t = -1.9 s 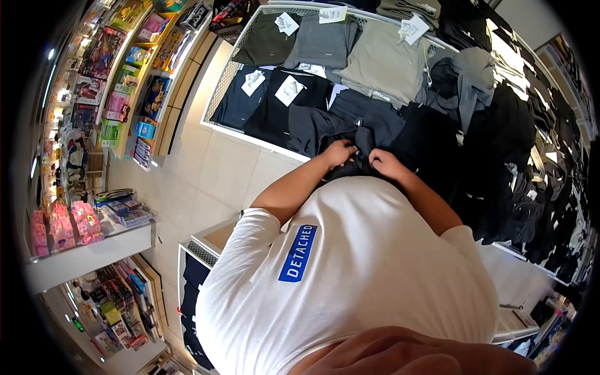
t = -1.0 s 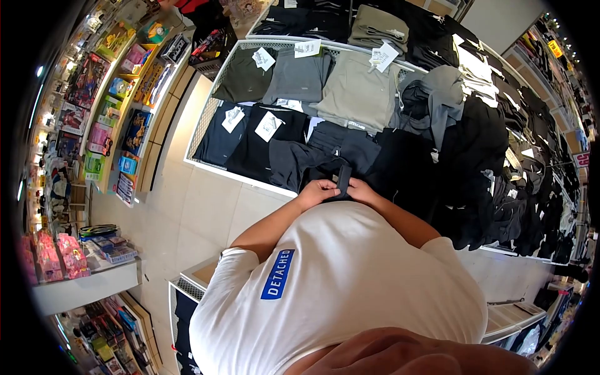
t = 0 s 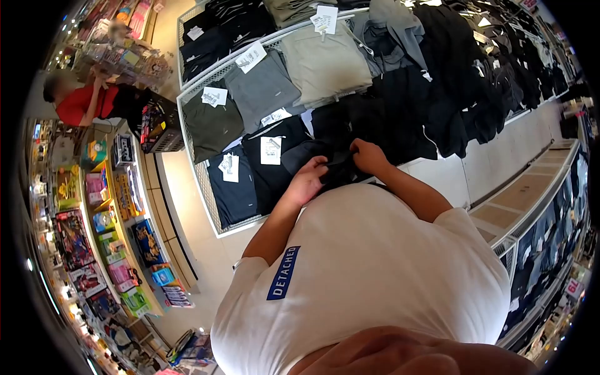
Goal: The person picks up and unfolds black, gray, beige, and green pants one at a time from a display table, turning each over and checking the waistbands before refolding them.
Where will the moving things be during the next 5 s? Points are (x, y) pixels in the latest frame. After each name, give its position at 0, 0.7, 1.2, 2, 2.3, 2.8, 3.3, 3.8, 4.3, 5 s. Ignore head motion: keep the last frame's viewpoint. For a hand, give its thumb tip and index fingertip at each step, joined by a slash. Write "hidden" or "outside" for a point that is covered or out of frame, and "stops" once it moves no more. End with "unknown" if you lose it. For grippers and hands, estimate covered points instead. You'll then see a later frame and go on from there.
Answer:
dark gray pants with yellow-green tag: (330, 164) (305, 171) (314, 166) (312, 167) (314, 165) (315, 161) (320, 161) (356, 132) (372, 142) (390, 130)
left hand: (323, 170)/(327, 161) (288, 182)/(291, 178) (290, 167)/(297, 160) (324, 181)/(318, 178) (317, 174)/(318, 174) (323, 174)/(321, 175) (340, 171)/(339, 172) (338, 167)/(318, 151) (372, 151)/(354, 131) (381, 151)/(366, 119)
right hand: (354, 155)/(355, 150) (377, 114)/(376, 112) (349, 140)/(345, 132) (326, 173)/(329, 170) (328, 168)/(329, 166) (338, 162)/(338, 148) (342, 170)/(331, 161) (373, 147)/(363, 125) (394, 155)/(380, 120) (397, 124)/(386, 110)

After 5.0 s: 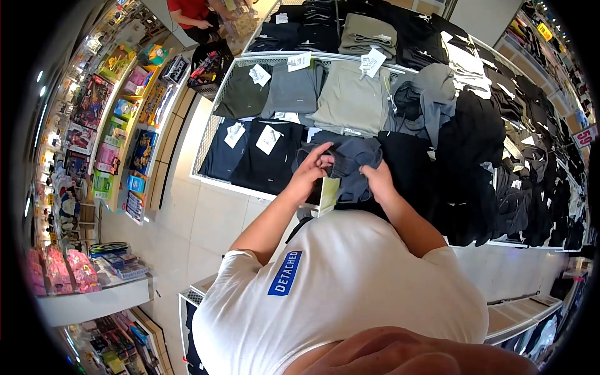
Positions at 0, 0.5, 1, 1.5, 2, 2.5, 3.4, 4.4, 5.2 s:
dark gray pants with yellow-green tag: (347, 167) (348, 164) (318, 162) (340, 149) (309, 162) (324, 159) (305, 168) stops
beige drawstring pants: (353, 98) (353, 98) (353, 98) (353, 98) (353, 98) (353, 98) (333, 102) (319, 144) (324, 152)
left hand: (325, 177)/(330, 145) (315, 159)/(327, 157) (337, 182)/(344, 158) (308, 185)/(328, 161) (276, 173)/(280, 158) (309, 169)/(310, 158) (274, 157)/(276, 149) (285, 171)/(277, 160) (308, 188)/(311, 175)
right hand: (362, 168)/(361, 153) (363, 163)/(362, 150) (340, 173)/(344, 159) (389, 154)/(386, 141) (336, 173)/(349, 167) (351, 152)/(355, 145) (325, 136)/(318, 131) (320, 163)/(318, 159) (324, 170)/(318, 172)

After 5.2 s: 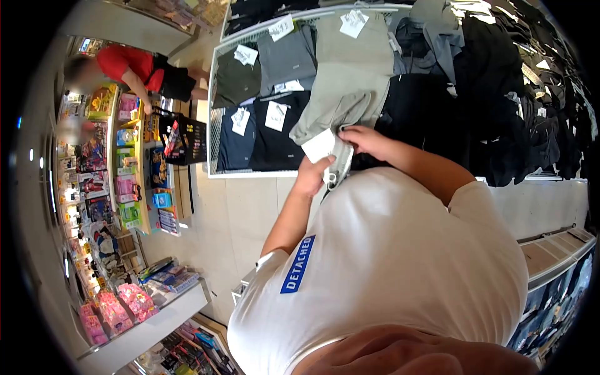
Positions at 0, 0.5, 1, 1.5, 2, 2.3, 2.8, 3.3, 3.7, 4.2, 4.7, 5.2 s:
beige drawstring pants: (337, 114) (333, 124) (295, 133) (279, 131) (275, 134) (274, 133) (284, 139) (271, 133) (260, 138) (256, 138) (271, 137) (291, 136)
left hand: (331, 159)/(331, 144) (304, 135)/(313, 129) (248, 127)/(262, 123) (223, 131)/(238, 120) (224, 129)/(240, 120) (244, 148)/(240, 132) (240, 151)/(247, 142) (253, 157)/(255, 141) (237, 134)/(245, 127) (252, 167)/(260, 158) (257, 141)/(279, 149) (264, 111)/(265, 102)
right hand: (342, 135)/(337, 137) (323, 149)/(316, 135) (339, 133)/(334, 124) (327, 127)/(317, 121) (319, 124)/(308, 125) (268, 142)/(269, 133) (334, 118)/(343, 101) (283, 135)/(279, 125) (285, 160)/(287, 141) (286, 129)/(292, 110) (282, 154)/(282, 151) (342, 138)/(342, 131)

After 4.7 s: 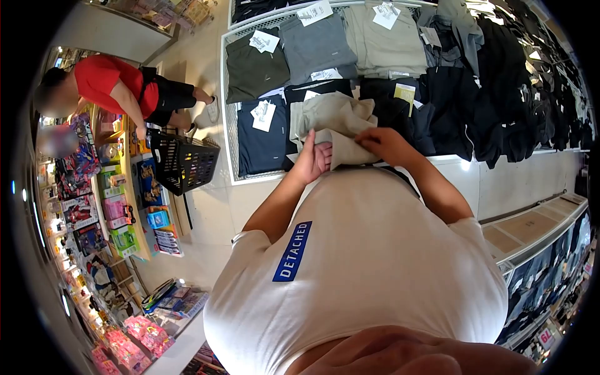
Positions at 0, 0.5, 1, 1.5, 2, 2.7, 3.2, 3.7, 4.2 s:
beige drawstring pants: (336, 127) (375, 124) (384, 128) (389, 131) (392, 134) (392, 135) (380, 138) (362, 135) (356, 136)
left hand: (316, 133)/(338, 141) (345, 94)/(343, 85) (426, 136)/(427, 140) (423, 143)/(425, 144) (426, 148)/(430, 151) (430, 148)/(432, 145) (417, 156)/(417, 138) (356, 142)/(349, 131) (289, 124)/(289, 123)
right hand: (364, 144)/(360, 141) (429, 126)/(424, 120) (427, 132)/(420, 128) (434, 143)/(424, 134) (434, 148)/(424, 138) (431, 142)/(422, 137) (426, 138)/(419, 132) (426, 118)/(417, 117) (437, 99)/(435, 94)

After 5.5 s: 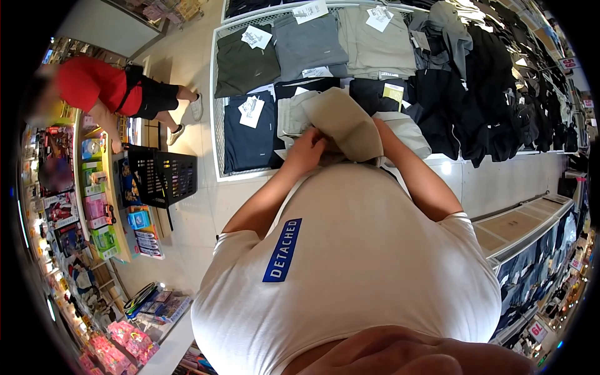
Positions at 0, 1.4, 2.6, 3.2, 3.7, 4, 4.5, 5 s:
beige drawstring pants: (345, 127) (359, 125) (369, 128) (386, 123) (385, 127) (396, 123) (412, 120) (408, 120)
left hand: (327, 140)/(325, 133) (342, 143)/(351, 133) (335, 137)/(333, 131) (359, 142)/(354, 134) (350, 137)/(347, 136) (369, 126)/(361, 120) (437, 146)/(426, 111) (428, 136)/(423, 134)
right hand: (352, 139)/(349, 128) (358, 120)/(358, 113) (423, 129)/(420, 121) (448, 114)/(450, 111) (439, 127)/(435, 124) (442, 124)/(440, 121) (437, 135)/(436, 136) (437, 142)/(436, 144)

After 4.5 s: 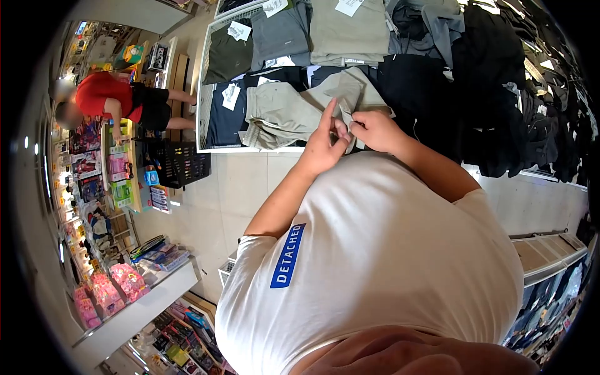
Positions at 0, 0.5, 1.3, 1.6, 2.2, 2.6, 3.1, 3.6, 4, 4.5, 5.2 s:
dark gray pants with yellow-green tag: (330, 74) (330, 74) (330, 74) (330, 74) (330, 74) (330, 74) (330, 74) (330, 74) (330, 74) (328, 103) (329, 103)
beige drawstring pants: (313, 109) (317, 109) (312, 109) (312, 108) (303, 114) (303, 117) (302, 114) (280, 81) outside (352, 22) (352, 22)
left hand: (348, 139)/(332, 99) (345, 127)/(343, 125) (345, 130)/(343, 132) (345, 126)/(343, 127) (330, 123)/(333, 123) (321, 133)/(320, 126) (259, 129)/(256, 125) (250, 130)/(253, 118) (242, 139)/(244, 126) (242, 150)/(242, 145) (241, 140)/(241, 142)
right hand: (350, 126)/(357, 128) (356, 135)/(360, 137) (351, 127)/(353, 131) (351, 131)/(351, 133) (351, 124)/(360, 129) (375, 101)/(370, 100) (351, 98)/(355, 88) (300, 79)/(298, 66) outside (353, 71)/(361, 69) (326, 137)/(328, 127)

